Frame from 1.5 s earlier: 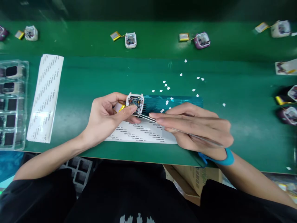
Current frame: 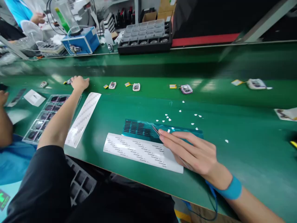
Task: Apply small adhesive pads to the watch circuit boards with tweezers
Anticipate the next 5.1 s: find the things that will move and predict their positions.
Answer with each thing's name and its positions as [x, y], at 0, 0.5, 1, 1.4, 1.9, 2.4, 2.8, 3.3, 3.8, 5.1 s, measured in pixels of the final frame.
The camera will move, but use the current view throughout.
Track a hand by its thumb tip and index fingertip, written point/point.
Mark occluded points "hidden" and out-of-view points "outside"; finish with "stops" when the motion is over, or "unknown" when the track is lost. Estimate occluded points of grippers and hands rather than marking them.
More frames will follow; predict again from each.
metal tweezers: [168, 143] [168, 146] [181, 149] [182, 146] [171, 150] [166, 152] [175, 150] [172, 149] [166, 158] hidden
white watch case with battery: [116, 112] [103, 105] [107, 112] stops
white watch case with battery: [136, 87] [136, 87] [132, 87] [163, 134] [153, 135] [151, 137] [153, 141] [152, 144] [152, 141] hidden
left hand: [94, 77]/[89, 77] [110, 106]/[106, 103] [135, 90]/[133, 84] [162, 131]/[158, 123] [154, 137]/[158, 132] [152, 140]/[157, 134] [157, 143]/[159, 141] [157, 142]/[158, 143] [154, 141]/[152, 136] [157, 156]/[163, 158]
right hand: [170, 143]/[159, 139] [170, 144]/[161, 139] [176, 138]/[163, 137] [167, 139]/[170, 129] [162, 141]/[159, 136] [169, 142]/[156, 139] [164, 140]/[161, 139] [175, 137]/[163, 129] [167, 144]/[159, 140] unknown

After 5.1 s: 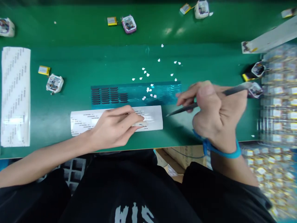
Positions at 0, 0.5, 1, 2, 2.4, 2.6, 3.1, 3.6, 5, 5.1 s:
metal tweezers: hidden [176, 121] [200, 115] [180, 114] [215, 94] [154, 79] [146, 102] [165, 90] [145, 121] [144, 122]
white watch case with battery: hidden hidden [142, 120] [140, 117] [116, 91] [116, 100] [118, 102] [78, 59] [111, 89] [112, 90]
left hand: [137, 123]/[143, 123] [137, 120]/[140, 119] [141, 123]/[149, 117] [139, 126]/[150, 108] [117, 93]/[124, 81] [116, 98]/[121, 96] [120, 102]/[122, 102] [83, 63]/[84, 59] [116, 93]/[113, 93] [117, 93]/[113, 94]

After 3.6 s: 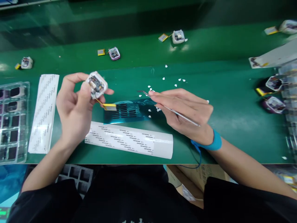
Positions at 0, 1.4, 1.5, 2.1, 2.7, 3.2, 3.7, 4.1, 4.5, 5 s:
metal tweezers: [169, 109] [152, 137] [151, 138] [156, 136] [153, 135] [154, 135] [172, 135] [166, 139] [163, 150] [166, 152]
white watch case with battery: [97, 85] [121, 107] [122, 108] [123, 107] [85, 62] [77, 63] [63, 65] stops
purple watch case with battery: [114, 53] [114, 53] [114, 53] [114, 53] [114, 53] [96, 60] [137, 116] [136, 122] [136, 127] [132, 127]
left hand: [100, 88]/[101, 86] [126, 110]/[123, 109] [126, 110]/[122, 110] [127, 109]/[120, 110] [97, 65]/[84, 58] [103, 61]/[93, 53] [144, 113]/[145, 110] [141, 119]/[144, 115] [138, 126]/[145, 120] [137, 124]/[141, 121]
right hand: [155, 106]/[149, 102] [142, 130]/[135, 127] [141, 131]/[134, 129] [144, 130]/[135, 123] [144, 132]/[137, 128] [146, 134]/[137, 127] [148, 128]/[155, 128] [147, 124]/[145, 121] [153, 133]/[145, 130] [156, 133]/[144, 130]

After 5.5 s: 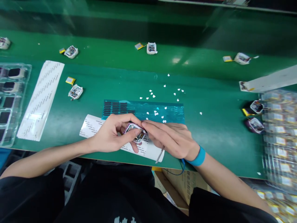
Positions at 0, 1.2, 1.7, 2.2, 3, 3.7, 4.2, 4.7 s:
metal tweezers: [161, 153] [148, 149] [162, 125] [183, 122] [179, 128] [178, 125] [216, 128] [184, 119]
purple watch case with battery: [135, 133] [131, 129] [132, 133] [145, 160] [147, 151] [146, 139] [140, 132] [142, 130]
left hand: [142, 132]/[143, 130] [135, 127]/[134, 127] [135, 133]/[136, 131] [142, 158]/[144, 158] [143, 149]/[146, 150] [142, 139]/[144, 139] [141, 134]/[148, 129] [141, 142]/[154, 120]
right hand: [152, 130]/[143, 122] [148, 132]/[137, 120] [137, 131]/[134, 130] [180, 108]/[160, 119] [165, 124]/[159, 126] [165, 122]/[162, 135] [202, 115]/[184, 116] [162, 120]/[151, 126]

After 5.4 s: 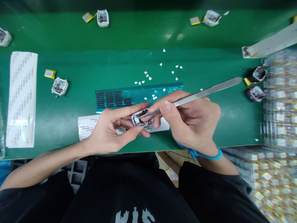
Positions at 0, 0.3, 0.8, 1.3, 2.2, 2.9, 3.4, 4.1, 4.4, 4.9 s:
metal tweezers: [189, 99] [180, 113] [156, 86] [151, 106] [160, 127] [153, 127] [153, 128] [172, 125] [174, 121] [162, 117]
purple watch case with battery: [142, 118] [137, 115] [122, 95] [132, 104] [121, 87] [120, 92] [120, 93] [125, 92] [125, 91] [31, 19]
left hand: [142, 129]/[152, 106] [138, 119]/[150, 109] [123, 95]/[124, 93] [123, 107]/[131, 107] [123, 90]/[120, 91] [124, 96]/[114, 101] [127, 97]/[115, 101] [132, 99]/[130, 86] [132, 99]/[129, 86] [49, 24]/[40, 17]
right hand: [159, 104]/[152, 120] [148, 118]/[138, 123] [144, 92]/[136, 97] [142, 101]/[131, 102] [148, 118]/[139, 114] [140, 118]/[135, 112] [141, 120]/[135, 117] [150, 115]/[140, 112] [151, 112]/[140, 108] [150, 108]/[142, 104]

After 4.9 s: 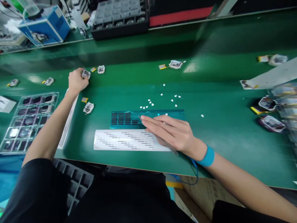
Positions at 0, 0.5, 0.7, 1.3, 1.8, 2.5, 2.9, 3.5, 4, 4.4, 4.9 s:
metal tweezers: [158, 136] [166, 138] [167, 127] [151, 133] [147, 138] [157, 126] [158, 113] [150, 140] [154, 129] [162, 120] [169, 113]
purple watch case with battery: [86, 74] [86, 80] [86, 84] stops
white watch case with battery: [101, 69] [102, 72] [131, 99] [138, 125] [136, 125] [139, 128] [137, 127] [137, 126] [139, 130] [143, 131] hidden
left hand: [93, 75]/[90, 72] [112, 70]/[100, 70] [135, 96]/[129, 93] [140, 126]/[143, 121] [137, 126]/[140, 121] [143, 129]/[145, 125] [143, 127]/[143, 123] [142, 130]/[141, 123] [141, 129]/[138, 129] [145, 137]/[145, 126] [144, 139]/[149, 137]
right hand: [150, 128]/[142, 124] [151, 128]/[147, 122] [161, 117]/[150, 114] [150, 127]/[144, 125] [155, 127]/[143, 126] [152, 124]/[146, 123] [166, 114]/[151, 105] [154, 131]/[143, 124] [145, 129]/[142, 126] [145, 125]/[146, 129] [157, 109]/[158, 123]

